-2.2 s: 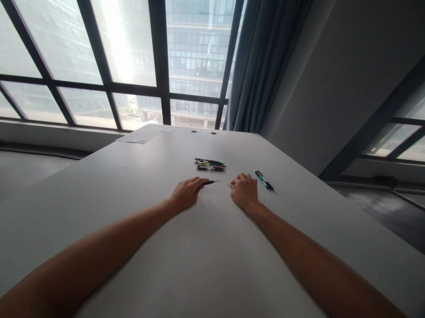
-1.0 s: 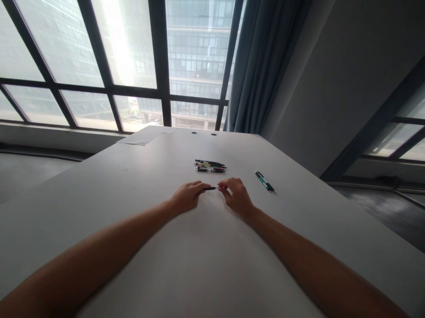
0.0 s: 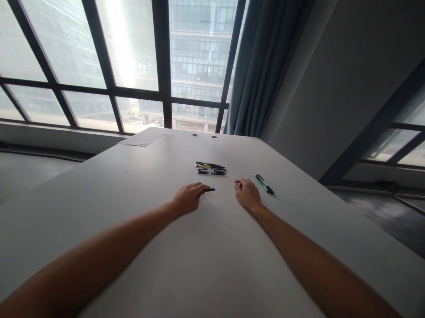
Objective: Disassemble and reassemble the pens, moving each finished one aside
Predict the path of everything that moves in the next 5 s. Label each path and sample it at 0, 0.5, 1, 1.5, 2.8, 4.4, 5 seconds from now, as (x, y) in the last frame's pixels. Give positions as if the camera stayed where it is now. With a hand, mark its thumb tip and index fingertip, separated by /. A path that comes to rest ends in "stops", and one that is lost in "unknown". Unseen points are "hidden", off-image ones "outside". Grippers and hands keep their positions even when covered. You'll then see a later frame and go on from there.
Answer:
blue pen: (207, 190) (207, 190) (208, 192) (208, 193) (209, 194) (228, 194) (242, 183)
small blue-pen tip cone: (236, 183) (219, 190) (218, 191) (217, 192) hidden hidden hidden
left hand: (203, 192)/(211, 189) (203, 192)/(211, 188) (204, 193)/(212, 190) (204, 195)/(213, 191) (206, 196)/(214, 192) (208, 198)/(207, 197) (208, 198)/(207, 198)
right hand: (237, 185)/(235, 183) (220, 191)/(219, 190) (219, 193)/(217, 192) (217, 194)/(216, 191) (216, 191)/(218, 195) (212, 200)/(225, 202) (238, 174)/(233, 182)

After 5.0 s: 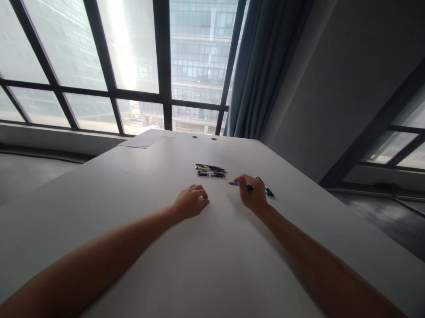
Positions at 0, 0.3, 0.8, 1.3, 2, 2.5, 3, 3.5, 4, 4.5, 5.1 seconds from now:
blue pen: (242, 185) (240, 192) (243, 191) (237, 198) (219, 194) (248, 186) (254, 185) (256, 184) stops
black pen with silver band: (211, 175) (211, 175) (211, 175) (211, 175) (211, 175) (211, 175) (211, 175) (211, 175) (211, 175) (214, 187) (212, 193)
left hand: (207, 200)/(207, 201) (207, 201)/(207, 201) (207, 200)/(207, 201) (214, 208)/(218, 195) (210, 207)/(223, 202) (209, 204)/(218, 202) (211, 204)/(216, 206) (211, 204)/(215, 207) (211, 204)/(215, 207) (209, 200)/(212, 201) (207, 196)/(209, 193)
right hand: (238, 177)/(233, 184) (225, 186)/(226, 188) (225, 194)/(228, 196) (223, 188)/(222, 185) (224, 189)/(222, 180) (247, 186)/(245, 178) (255, 189)/(252, 189) (249, 190)/(251, 190) (224, 181)/(222, 175) (224, 184)/(223, 179) (218, 192)/(218, 194)

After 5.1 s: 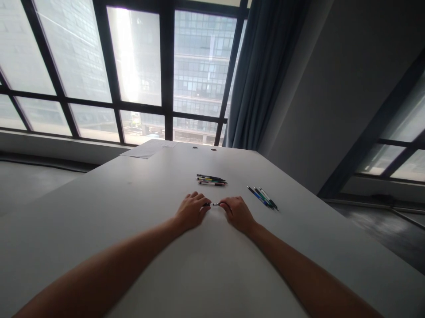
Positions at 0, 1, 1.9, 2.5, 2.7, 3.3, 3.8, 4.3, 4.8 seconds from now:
left hand: (210, 207)/(211, 204) (213, 215)/(219, 208) (220, 231)/(224, 217) (213, 224)/(224, 218) (213, 224)/(225, 218) (213, 214)/(221, 203) (209, 207)/(215, 200) (204, 205)/(209, 200) (206, 205)/(208, 204)
right hand: (220, 203)/(220, 206) (224, 202)/(219, 201) (222, 203)/(216, 196) (225, 200)/(220, 192) (225, 201)/(219, 190) (223, 202)/(219, 197) (224, 200)/(222, 193) (223, 201)/(220, 194) (221, 206)/(217, 192)

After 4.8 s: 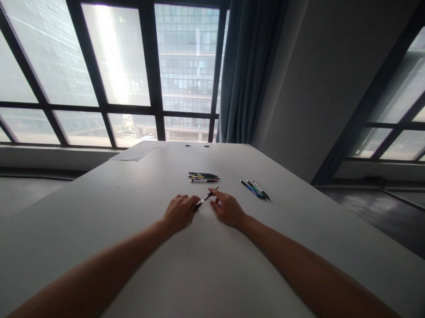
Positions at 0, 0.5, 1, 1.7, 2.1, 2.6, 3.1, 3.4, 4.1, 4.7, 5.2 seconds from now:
left hand: (197, 203)/(200, 201) (197, 204)/(199, 202) (194, 202)/(198, 201) (187, 207)/(199, 202) (200, 205)/(201, 203) (201, 204)/(199, 204) (200, 204)/(199, 203) stops
right hand: (212, 202)/(208, 189) (212, 203)/(207, 188) (212, 203)/(209, 187) (212, 205)/(208, 187) (212, 203)/(210, 185) (212, 198)/(208, 189) (210, 199)/(210, 193) (213, 196)/(213, 198) (207, 204)/(209, 203) stops

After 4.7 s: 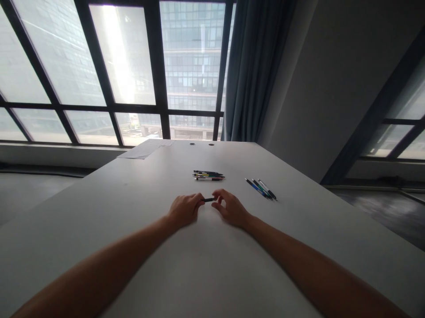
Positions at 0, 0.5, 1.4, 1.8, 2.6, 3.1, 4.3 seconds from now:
small black-pen tip cone: hidden hidden (218, 199) (219, 197) (221, 194) (223, 192) (232, 191)
right hand: (212, 201)/(212, 199) (214, 201)/(212, 200) (219, 200)/(218, 199) (220, 199)/(219, 198) (212, 203)/(210, 203) (224, 193)/(223, 192) (213, 202)/(210, 200)

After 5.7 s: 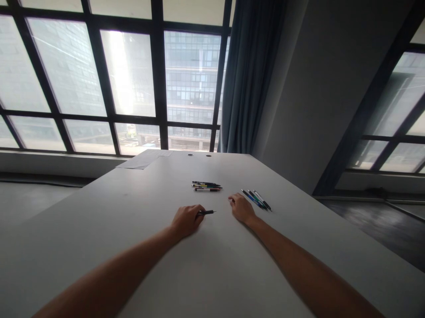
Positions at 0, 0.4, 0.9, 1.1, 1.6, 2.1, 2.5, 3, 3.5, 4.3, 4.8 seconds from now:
black pen with silver band: (204, 213) (204, 213) (204, 212) (203, 212) (203, 211) (201, 209) (201, 211) (189, 206) (188, 205) (188, 212) (193, 211)
left hand: (202, 215)/(205, 213) (202, 214)/(204, 213) (201, 214)/(204, 212) (201, 214)/(203, 211) (201, 214)/(203, 211) (200, 212)/(200, 211) (199, 213)/(199, 213) (190, 209)/(188, 211) (189, 208)/(186, 209) (191, 213)/(187, 216) (195, 210)/(195, 215)
right hand: (232, 201)/(228, 200) (232, 202)/(230, 201) (228, 200)/(224, 196) (233, 199)/(231, 189) (208, 213)/(203, 209) (216, 205)/(212, 207) (212, 210)/(210, 209) (233, 201)/(232, 202) (234, 204)/(234, 206) (233, 200)/(231, 203) (235, 200)/(232, 201)

